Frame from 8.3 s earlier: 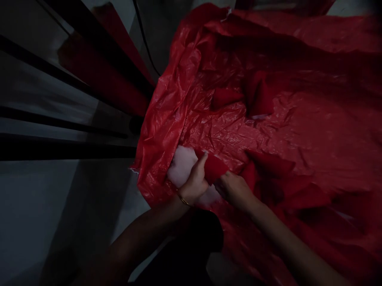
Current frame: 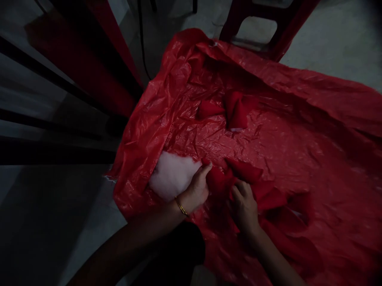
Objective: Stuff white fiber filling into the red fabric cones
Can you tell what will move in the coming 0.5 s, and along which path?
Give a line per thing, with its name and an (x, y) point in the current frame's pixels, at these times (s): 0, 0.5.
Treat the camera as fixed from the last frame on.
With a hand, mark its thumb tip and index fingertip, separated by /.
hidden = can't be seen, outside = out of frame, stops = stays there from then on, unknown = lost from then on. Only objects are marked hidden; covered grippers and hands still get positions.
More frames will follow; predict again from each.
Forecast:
right hand: (230, 193)/(226, 193) (222, 200)/(217, 192)

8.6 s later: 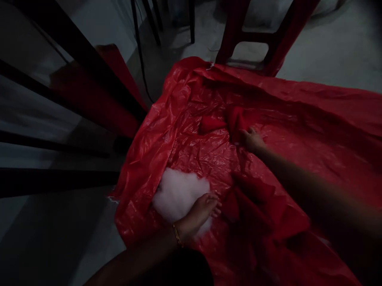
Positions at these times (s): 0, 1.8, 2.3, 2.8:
red fabric cone: (238, 131) (200, 193) (194, 197) (184, 194)
left hand: (217, 200)/(216, 200) (209, 189)/(209, 188) (198, 179)/(195, 176) (183, 179)/(186, 181)
right hand: (239, 138)/(237, 130) (199, 210)/(195, 203) unknown

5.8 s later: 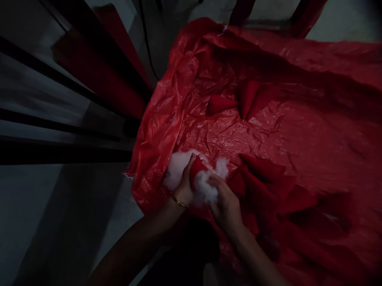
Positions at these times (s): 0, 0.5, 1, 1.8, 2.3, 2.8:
red fabric cone: (198, 170) (201, 172) (199, 176) (206, 171) stops
tuft of white fiber filling: (205, 188) (207, 188) (205, 192) (216, 181) (210, 186) (205, 190)
right hand: (213, 198)/(205, 184) (212, 195)/(203, 178) (207, 188)/(202, 190) (217, 183)/(221, 176) (207, 192)/(199, 188) (209, 191)/(203, 183)

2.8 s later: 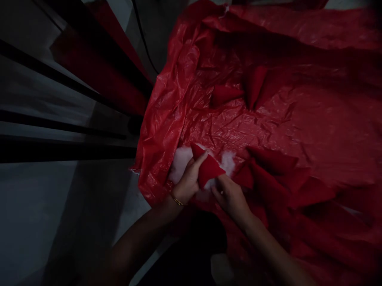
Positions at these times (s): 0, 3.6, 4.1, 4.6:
red fabric cone: (208, 168) hidden (244, 173) (244, 173)
red fabric cone: (255, 83) (255, 83) (257, 94) (259, 107)
right hand: (214, 186)/(208, 177) (274, 172)/(264, 166) unknown

